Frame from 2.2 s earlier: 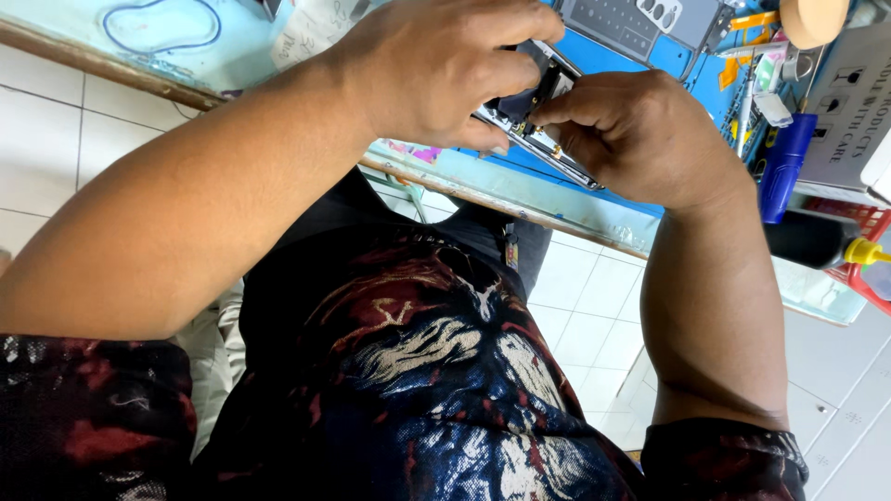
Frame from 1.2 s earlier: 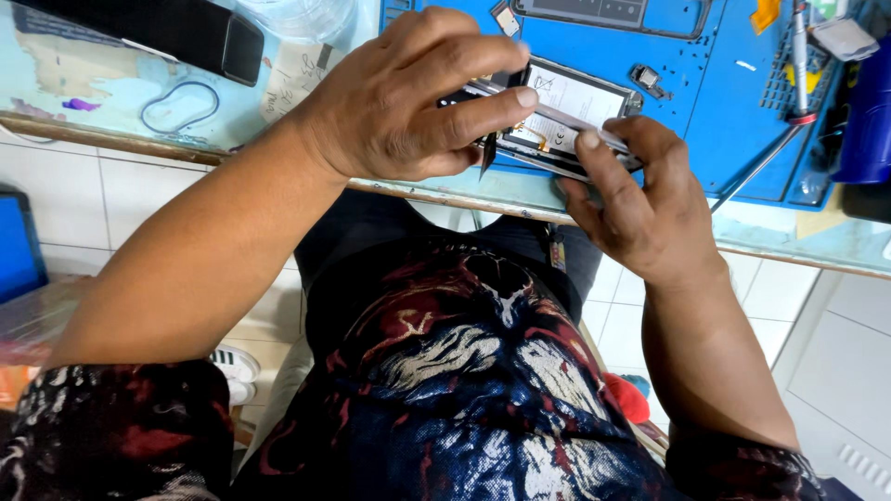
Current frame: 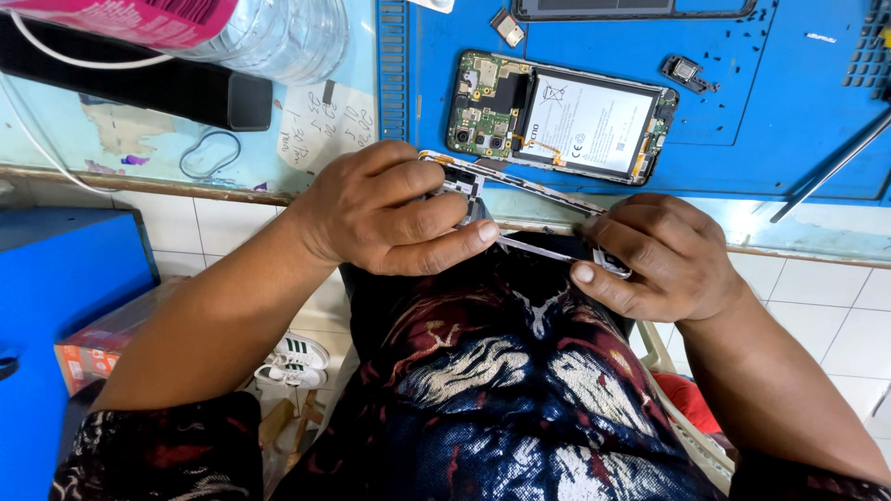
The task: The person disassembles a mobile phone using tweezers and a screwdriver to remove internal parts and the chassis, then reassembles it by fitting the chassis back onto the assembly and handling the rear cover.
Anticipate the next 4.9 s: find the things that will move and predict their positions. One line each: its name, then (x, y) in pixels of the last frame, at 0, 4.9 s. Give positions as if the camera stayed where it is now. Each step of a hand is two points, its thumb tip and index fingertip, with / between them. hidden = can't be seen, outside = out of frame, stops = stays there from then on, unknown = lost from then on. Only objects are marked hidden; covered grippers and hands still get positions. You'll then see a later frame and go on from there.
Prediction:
right hand: (579, 253)/(569, 263) (848, 170)/(856, 155)

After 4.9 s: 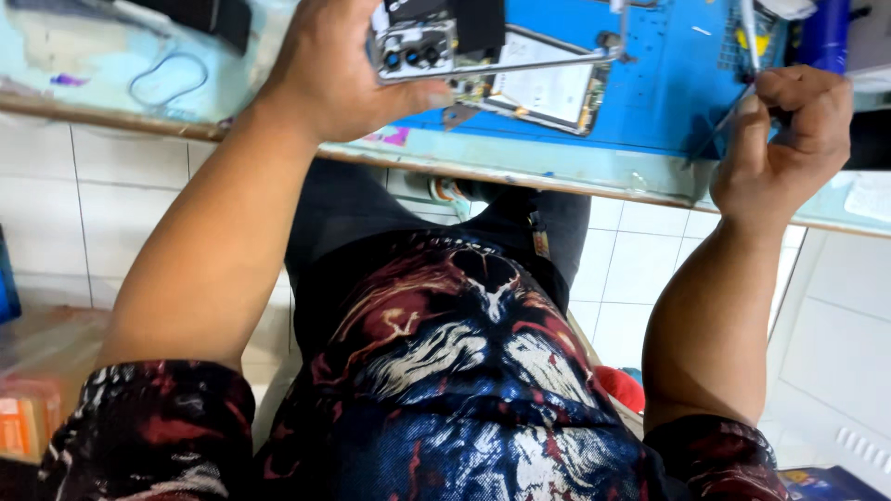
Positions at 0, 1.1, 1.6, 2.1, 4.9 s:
silver phone chassis frame: hidden (502, 20) (500, 16) (496, 20) (515, 64)
right hand: (744, 110)/(749, 96) (711, 131)/(710, 125) (714, 130)/(714, 125) (612, 137)/(612, 129) (574, 123)/(612, 64)

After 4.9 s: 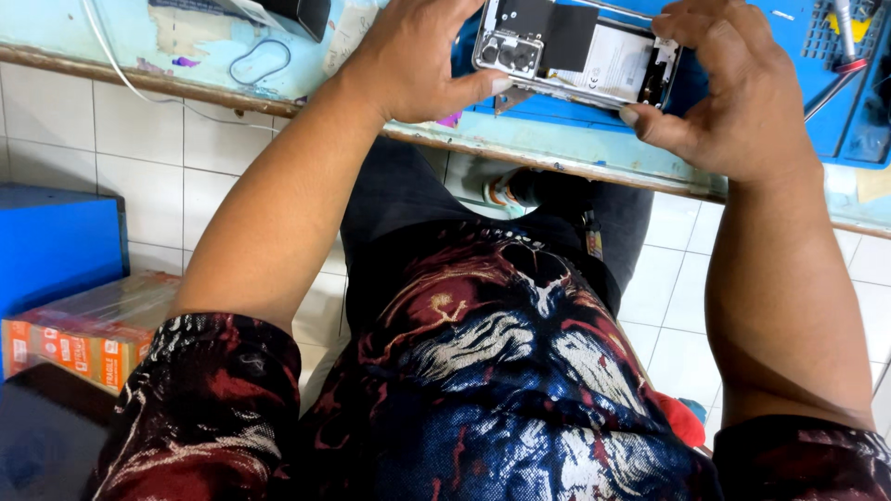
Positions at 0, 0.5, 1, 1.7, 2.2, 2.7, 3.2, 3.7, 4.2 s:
silver phone chassis frame: (575, 53) (572, 34) (569, 11) outside outside outside (602, 32) (590, 93) (579, 128)

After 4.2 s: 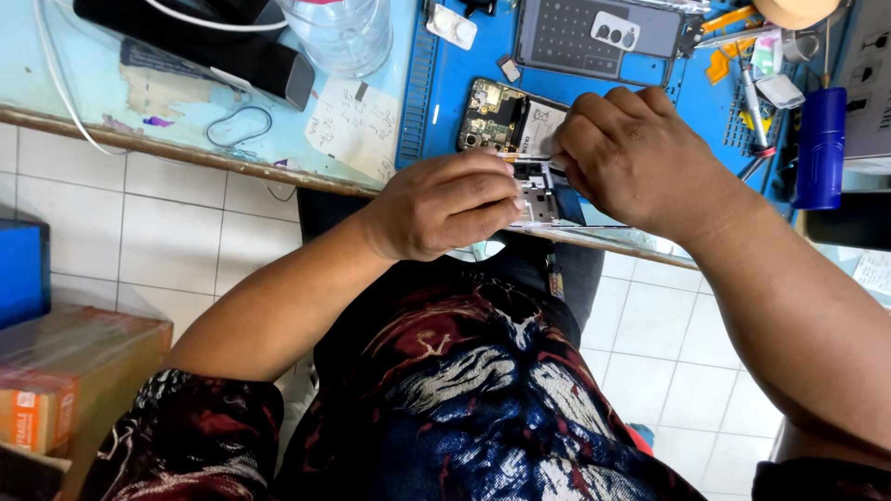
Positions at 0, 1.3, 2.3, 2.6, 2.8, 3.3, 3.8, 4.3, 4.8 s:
silver phone chassis frame: (571, 195) (551, 196) (551, 194) (551, 196) (551, 195) (563, 194) (563, 188) (584, 187) (581, 146)
left hand: (507, 226)/(518, 210) (508, 219)/(515, 205) (512, 223)/(519, 208) (513, 221)/(518, 207) (511, 221)/(517, 207) (504, 219)/(510, 204) (504, 214)/(510, 200) (492, 191)/(500, 186) (477, 140)/(481, 122)
right hand: (564, 160)/(573, 144) (556, 166)/(559, 152) (549, 164)/(560, 152) (556, 162)/(564, 149) (557, 164)/(568, 154) (570, 161)/(569, 145) (564, 158)/(571, 151) (720, 125)/(724, 110) (656, 198)/(718, 145)

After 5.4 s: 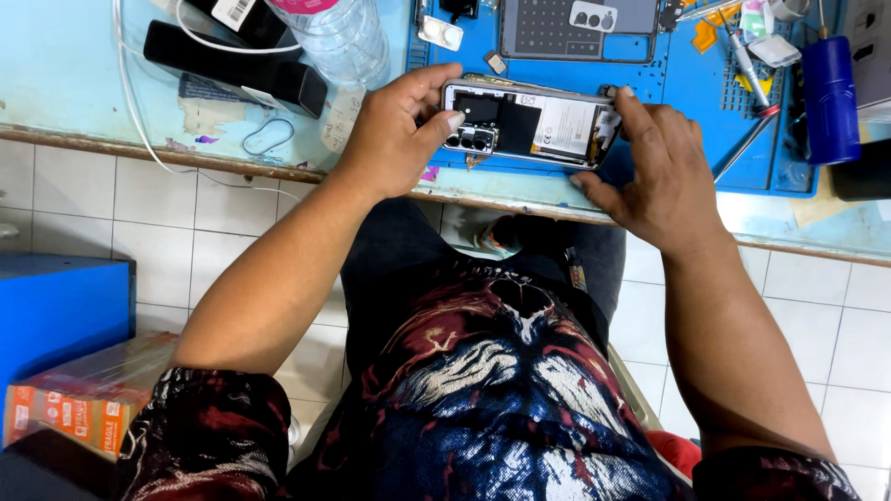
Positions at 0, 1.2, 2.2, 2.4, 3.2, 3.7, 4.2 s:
silver phone chassis frame: (530, 122) (535, 123) (535, 122) (537, 124) (535, 152) (531, 146) (531, 158)
left hand: (458, 121)/(459, 72) (468, 107)/(465, 53) (470, 108)/(470, 65) (470, 110)/(471, 66) (455, 146)/(458, 130) (453, 147)/(457, 130) (461, 154)/(466, 140)
right hand: (580, 179)/(627, 92) (585, 181)/(622, 87) (589, 184)/(620, 94) (588, 184)/(623, 95) (639, 172)/(657, 139) (628, 99)/(615, 72) (635, 105)/(633, 78)

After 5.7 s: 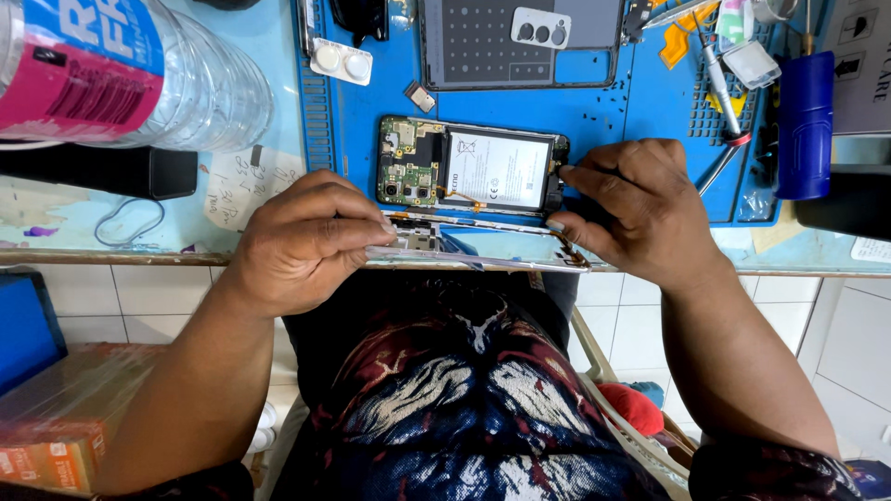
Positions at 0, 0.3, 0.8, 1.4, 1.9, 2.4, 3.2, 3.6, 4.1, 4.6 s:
silver phone chassis frame: (473, 244) (475, 244) (475, 246) (476, 248) (478, 249) (478, 241) (469, 90) (459, 34) (440, 61) (453, 65)
left hand: (376, 247)/(385, 240) (377, 248)/(386, 239) (378, 251)/(385, 240) (382, 254)/(389, 242) (381, 253)/(389, 238) (381, 250)/(386, 235) (363, 153)/(356, 130) (374, 116)/(386, 100) (354, 139)/(375, 108) (350, 149)/(373, 124)
right hand: (551, 229)/(569, 176) (552, 224)/(563, 175) (550, 229)/(568, 174) (549, 229)/(575, 180) (555, 227)/(572, 193) (560, 221)/(584, 177) (734, 181)/(740, 190) (712, 187)/(723, 188) (784, 194)/(805, 191) (716, 216)/(696, 193)

